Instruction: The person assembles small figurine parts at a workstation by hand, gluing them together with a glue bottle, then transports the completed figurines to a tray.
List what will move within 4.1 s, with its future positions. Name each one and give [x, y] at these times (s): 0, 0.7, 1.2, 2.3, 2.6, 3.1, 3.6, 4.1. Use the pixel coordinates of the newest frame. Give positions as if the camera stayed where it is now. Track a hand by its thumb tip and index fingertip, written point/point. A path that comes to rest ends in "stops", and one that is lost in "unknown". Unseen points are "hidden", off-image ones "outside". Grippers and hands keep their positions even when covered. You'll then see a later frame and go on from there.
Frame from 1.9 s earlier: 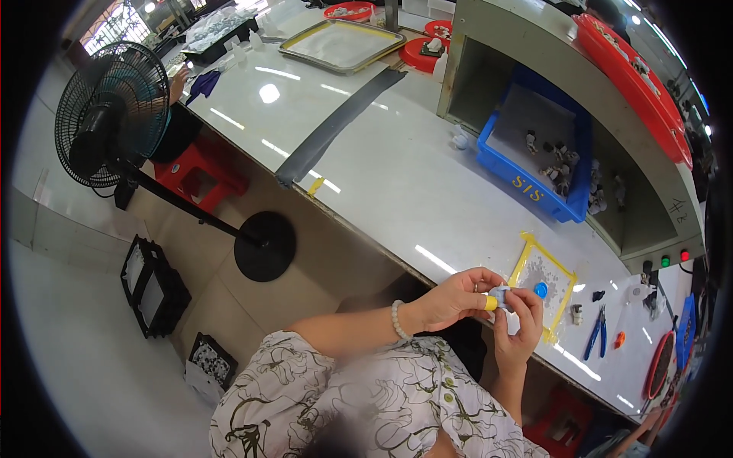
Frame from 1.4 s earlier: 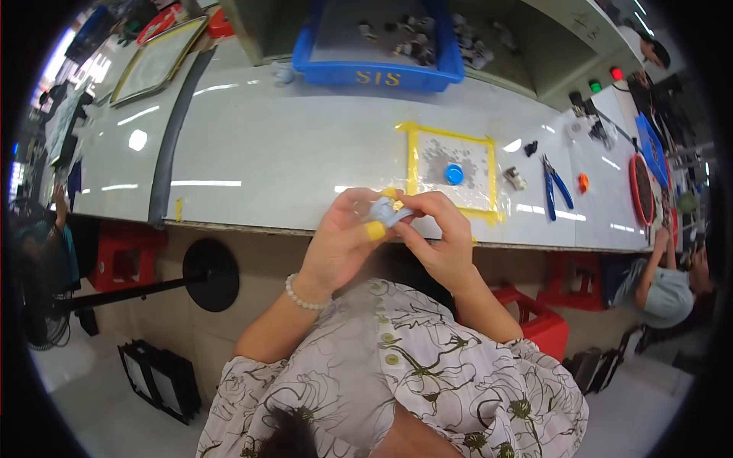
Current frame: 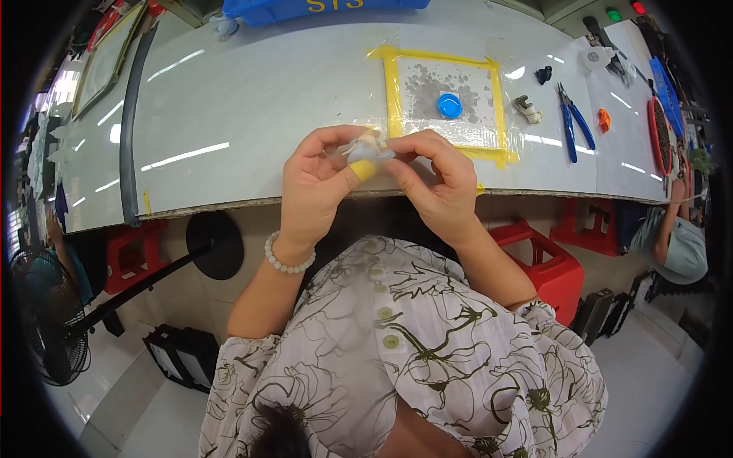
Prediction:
light blue figurine head piece: [366, 149] [355, 154] [213, 65] [181, 82] stops
blue plastic STS tray: [326, 6] [326, 6] [326, 6] outside outside outside stops
left hand: [363, 163]/[358, 131] [351, 163]/[343, 134] [223, 70]/[210, 49] [333, 25]/outside [293, 18]/[287, 4] [335, 28]/outside [333, 27]/[329, 6] [316, 96]/[367, 93]
right hand: [388, 166]/[393, 145] [392, 174]/[396, 159] [480, 154]/[479, 145] outside outside outside outside [344, 149]/[327, 113]

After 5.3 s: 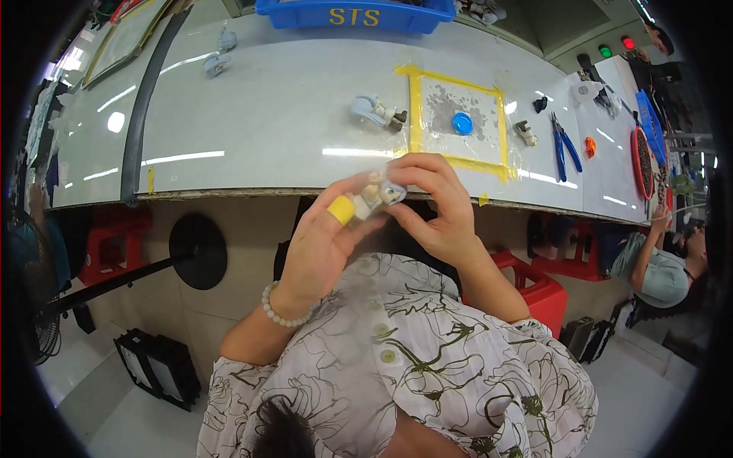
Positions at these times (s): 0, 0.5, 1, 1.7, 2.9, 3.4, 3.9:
blue-haired figurine: [377, 195] [376, 215] [365, 183] [378, 180] [403, 198] [403, 199] [405, 206]
left hand: [338, 197]/[365, 175] [367, 245]/[364, 207] [350, 210]/[351, 181] [365, 207]/[368, 177] [399, 231]/[392, 193] [401, 236]/[391, 201] [408, 244]/[399, 211]
right hand: [390, 210]/[389, 177] [396, 225]/[397, 195] [567, 105]/[556, 104] [517, 137]/[508, 138] [419, 204]/[415, 169] [418, 207]/[411, 173] [414, 221]/[407, 178]

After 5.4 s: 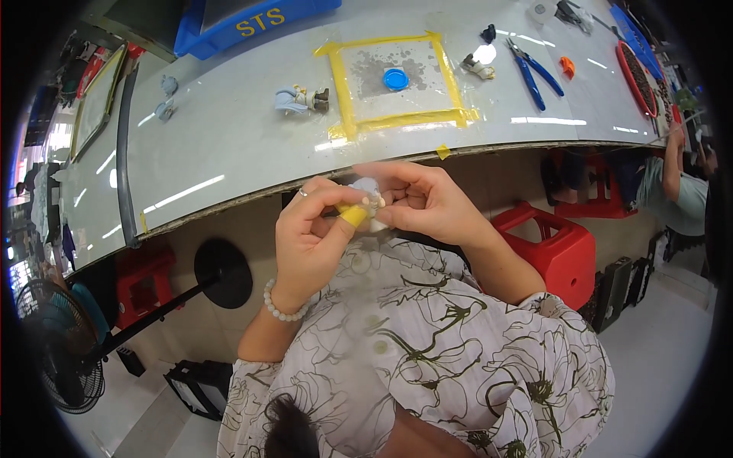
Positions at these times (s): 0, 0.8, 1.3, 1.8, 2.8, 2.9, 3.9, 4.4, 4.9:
blue-haired figurine: [369, 204] [334, 233] [400, 206] [516, 142] [673, 225] [674, 231] [627, 373] [672, 322] [691, 255]
left hand: [359, 212]/[364, 197] [327, 248]/[332, 230] [390, 216]/[403, 206] [515, 153]/[521, 145] [679, 209]/[677, 208] [680, 216]/[678, 216] [630, 365]/[632, 367] [676, 313]/[675, 313] [692, 250]/[693, 250]
right hand: [381, 217]/[360, 173] [337, 257]/[323, 212] [397, 228]/[397, 190] [518, 175]/[508, 140] [593, 294]/[587, 288] [588, 304]/[582, 298] [618, 382]/[618, 380] [617, 341]/[615, 340] [632, 316]/[631, 318]

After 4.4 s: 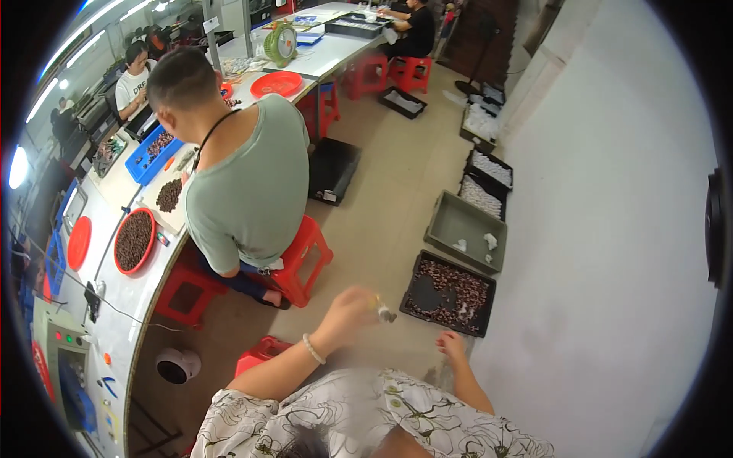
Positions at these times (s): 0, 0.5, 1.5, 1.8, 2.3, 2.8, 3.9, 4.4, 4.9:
blue-haired figurine: [384, 311] [378, 156] [318, 73] [307, 78] [311, 77] [311, 76] [363, 64] [427, 92] [442, 128]
white glue bottle with blue nozzle: hidden hidden hidden [260, 54] [260, 54] [259, 57] [353, 20] [403, 66] [433, 108]
left hand: [369, 301]/[373, 298] [370, 153]/[372, 149] [315, 72]/[314, 72] [307, 78]/[304, 78] [312, 77]/[308, 77] [313, 76]/[309, 76] [364, 64]/[362, 65] [431, 94]/[431, 94] [448, 132]/[447, 134]
right hand: [442, 335]/[440, 336] [473, 253]/[473, 255] [371, 63]/[370, 65] [317, 41]/[314, 44] [268, 59]/[264, 57] [264, 64]/[261, 62] [352, 21]/[344, 25] [399, 70]/[399, 76] [428, 112]/[429, 124]

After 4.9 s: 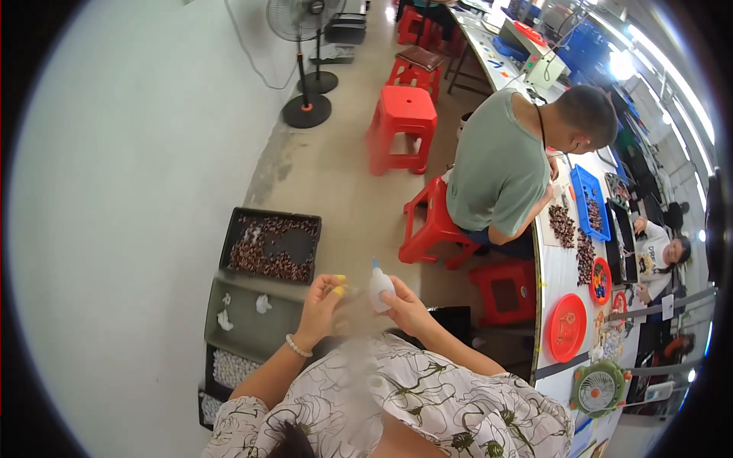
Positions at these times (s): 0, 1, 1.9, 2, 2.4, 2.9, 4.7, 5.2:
blue-haired figurine: [348, 294] [332, 66] [404, 23] [410, 24] [442, 32] [469, 42] [476, 48] [480, 48]
white glue bottle with blue nozzle: [381, 290] [354, 38] [415, 13] [424, 15] [453, 22] [486, 36] [488, 49] [488, 49]
left hand: [338, 289]/[338, 284] [330, 60]/[330, 59] [404, 17]/[404, 17] [410, 18]/[411, 18] [442, 25]/[443, 26] [471, 39]/[470, 38] [416, 55]/[417, 56] [476, 42]/[479, 39]
right hand: [385, 292]/[375, 281] [355, 46]/[350, 49] [415, 16]/[415, 18] [423, 19]/[424, 21] [452, 26]/[454, 30] [485, 40]/[487, 44] [488, 51]/[491, 56] [489, 52]/[491, 55]

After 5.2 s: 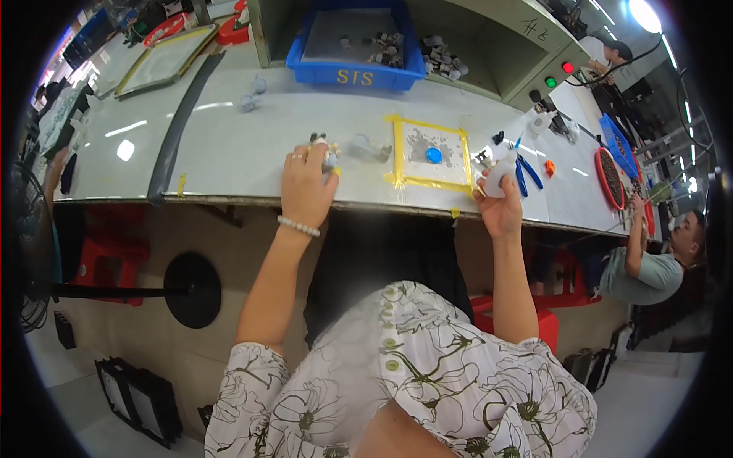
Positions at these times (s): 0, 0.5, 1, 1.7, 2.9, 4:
blue-haired figurine: [324, 152] [330, 166] [404, 215] [409, 210] [395, 215] [392, 210]
white glue bottle with blue nozzle: [500, 175] [500, 173] [465, 192] [468, 198] [495, 193] [489, 157]
left hand: [330, 168]/[321, 147] [321, 180]/[323, 158] [397, 208]/[404, 195] [415, 199]/[413, 176] [421, 210]/[407, 183] [412, 215]/[394, 177]
right hand: [510, 178]/[497, 167] [511, 174]/[497, 162] [470, 199]/[455, 181] [476, 200]/[459, 185] [498, 189]/[502, 180] [482, 156]/[489, 143]

